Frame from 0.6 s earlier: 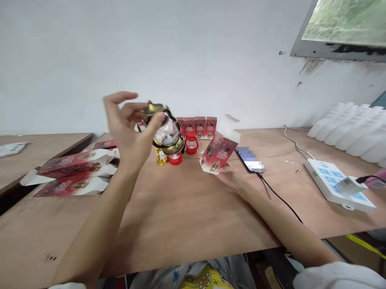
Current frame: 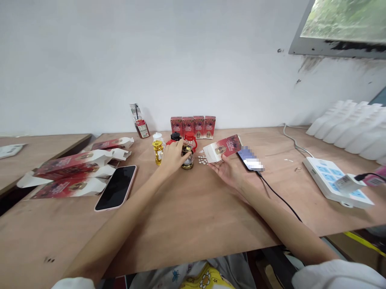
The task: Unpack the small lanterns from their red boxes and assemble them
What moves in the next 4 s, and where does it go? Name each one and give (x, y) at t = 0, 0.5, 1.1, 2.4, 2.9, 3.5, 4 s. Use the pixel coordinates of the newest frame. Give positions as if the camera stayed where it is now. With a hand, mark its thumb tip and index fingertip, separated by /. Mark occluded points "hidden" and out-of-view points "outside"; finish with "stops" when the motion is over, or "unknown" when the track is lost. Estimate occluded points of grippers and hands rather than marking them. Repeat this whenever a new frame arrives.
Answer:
red lantern box: (224, 148) (223, 150) (220, 149) (222, 144) (226, 145) (202, 179) (91, 168)
left hand: (190, 152)/(187, 146) (211, 165)/(209, 148) (209, 168)/(202, 160) (205, 171)/(212, 164) (201, 168)/(205, 166) (197, 188)/(214, 186) (91, 182)/(104, 163)
right hand: (220, 155)/(219, 153) (218, 158)/(216, 154) (216, 162)/(216, 156) (227, 153)/(222, 150) (229, 152)/(225, 149) (203, 196)/(195, 181) (194, 197)/(188, 197)

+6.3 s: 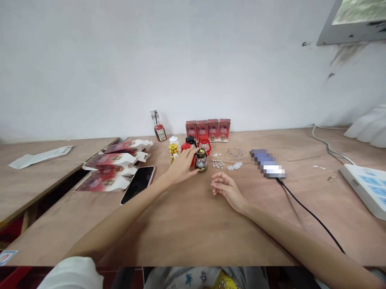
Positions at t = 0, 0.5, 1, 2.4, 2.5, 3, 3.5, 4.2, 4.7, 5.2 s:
bronze lantern: (201, 160) (206, 170) (199, 177) (185, 176) (181, 173) (172, 181) (190, 193) (193, 193) (193, 193) (195, 189)
thin wire lantern handle: hidden hidden (215, 176) (243, 146) (239, 146) hidden hidden hidden hidden hidden
small white battery cover: hidden hidden hidden hidden hidden (180, 180) (198, 192) (188, 196) (197, 194) (198, 191)
left hand: (197, 169)/(198, 150) (207, 178)/(202, 164) (199, 182)/(193, 174) (191, 175)/(180, 167) (189, 175)/(176, 165) (195, 182)/(183, 166) (210, 203)/(200, 193) (200, 200)/(195, 192) (208, 200)/(202, 179) (199, 190)/(202, 180)
right hand: (212, 183)/(214, 179) (213, 183)/(212, 176) (220, 179)/(220, 188) (243, 141)/(241, 145) (239, 143)/(238, 146) (220, 156)/(219, 157) (196, 208)/(197, 183) (213, 187)/(207, 180) (208, 182)/(205, 177) (207, 193)/(202, 190)

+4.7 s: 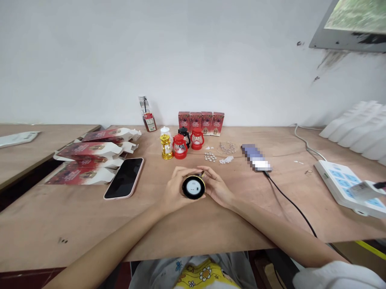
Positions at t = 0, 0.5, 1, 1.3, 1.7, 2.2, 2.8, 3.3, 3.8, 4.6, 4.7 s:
bronze lantern: (194, 185) (191, 183) (191, 184) (186, 176) (182, 173) stops
small white battery cover: (193, 187) (195, 184) (197, 186) (211, 169) (228, 157) (232, 158) (232, 158) (232, 158) hidden hidden hidden
small white plastic tab: (299, 162) (299, 162) (299, 162) (299, 162) (299, 162) hidden hidden (290, 152) (211, 145) stops
left hand: (202, 193)/(197, 172) (192, 182)/(196, 173) (191, 182)/(195, 176) (183, 178)/(188, 170) (180, 175)/(183, 165) stops
right hand: (202, 175)/(198, 170) (201, 185)/(196, 183) (199, 184)/(197, 186) (216, 166)/(215, 169) (230, 153)/(230, 153) (267, 145)/(265, 144) (301, 168)/(301, 170) (290, 153)/(291, 154) (214, 147)/(215, 148) (224, 161)/(225, 160) (226, 161)/(226, 161)

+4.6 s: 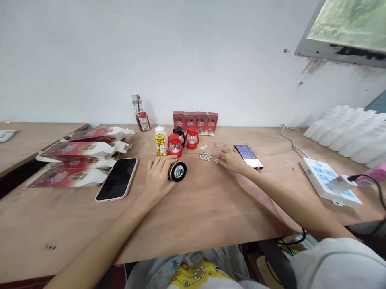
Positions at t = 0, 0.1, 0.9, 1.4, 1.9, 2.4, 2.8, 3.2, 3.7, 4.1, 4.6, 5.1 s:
bronze lantern: (177, 171) (178, 172) (187, 179) (189, 181) (190, 179) (186, 170) (191, 164) (191, 142) stops
left hand: (175, 172)/(178, 163) (175, 172)/(178, 163) (187, 180)/(190, 172) (189, 181)/(191, 174) (190, 181)/(191, 174) (185, 174)/(184, 167) (197, 166)/(196, 167) (203, 157)/(205, 155) (205, 160)/(209, 154) (200, 163)/(208, 159) (204, 178)/(204, 166) (203, 178)/(201, 166)
right hand: (218, 160)/(219, 160) (220, 161)/(221, 161) (191, 184)/(190, 185) (191, 183)/(193, 187) (193, 182)/(193, 184) (200, 171)/(202, 173) (199, 179)/(194, 176) (206, 164)/(208, 169) (212, 137)/(211, 146) (210, 141)/(207, 146) (213, 139)/(207, 142) (214, 124)/(213, 110)

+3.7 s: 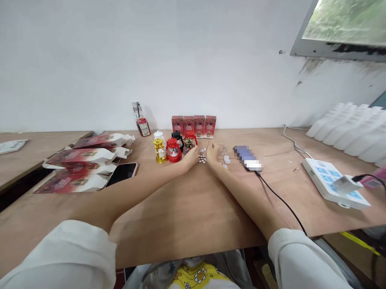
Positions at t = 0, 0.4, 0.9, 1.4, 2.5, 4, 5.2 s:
red lantern box: (210, 126) (210, 126) (210, 126) (210, 127) (216, 136) (189, 169) (180, 162)
left hand: (205, 164)/(208, 157) (199, 167)/(207, 162) (203, 181)/(204, 169) (202, 181)/(200, 170) (194, 184)/(190, 169) (175, 169)/(178, 169) (166, 166)/(165, 157)
right hand: (211, 140)/(210, 149) (209, 144)/(207, 149) (212, 142)/(207, 145) (213, 127)/(212, 114) (230, 135)/(232, 129) (216, 168)/(207, 162) (220, 158)/(217, 161)

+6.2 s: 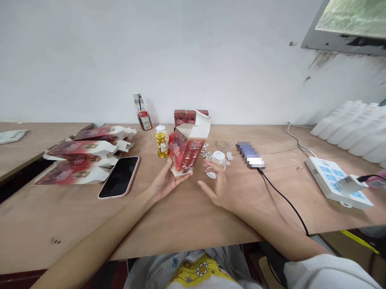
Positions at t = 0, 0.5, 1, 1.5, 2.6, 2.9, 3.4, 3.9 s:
red lantern box: (186, 149) (200, 166) (204, 170) (211, 159) (221, 159) (223, 153) (171, 202) (17, 186)
left hand: (173, 158)/(184, 157) (184, 170)/(185, 173) (183, 171)/(178, 176) (181, 169)/(185, 172) (185, 189)/(191, 187) (182, 187)/(190, 184) (158, 230)/(170, 217) (36, 201)/(44, 174)
right hand: (202, 181)/(208, 162) (193, 186)/(194, 174) (193, 188)/(190, 186) (201, 178)/(207, 166) (211, 176)/(211, 163) (217, 166)/(219, 158) (198, 194)/(183, 204) (191, 197)/(182, 203)

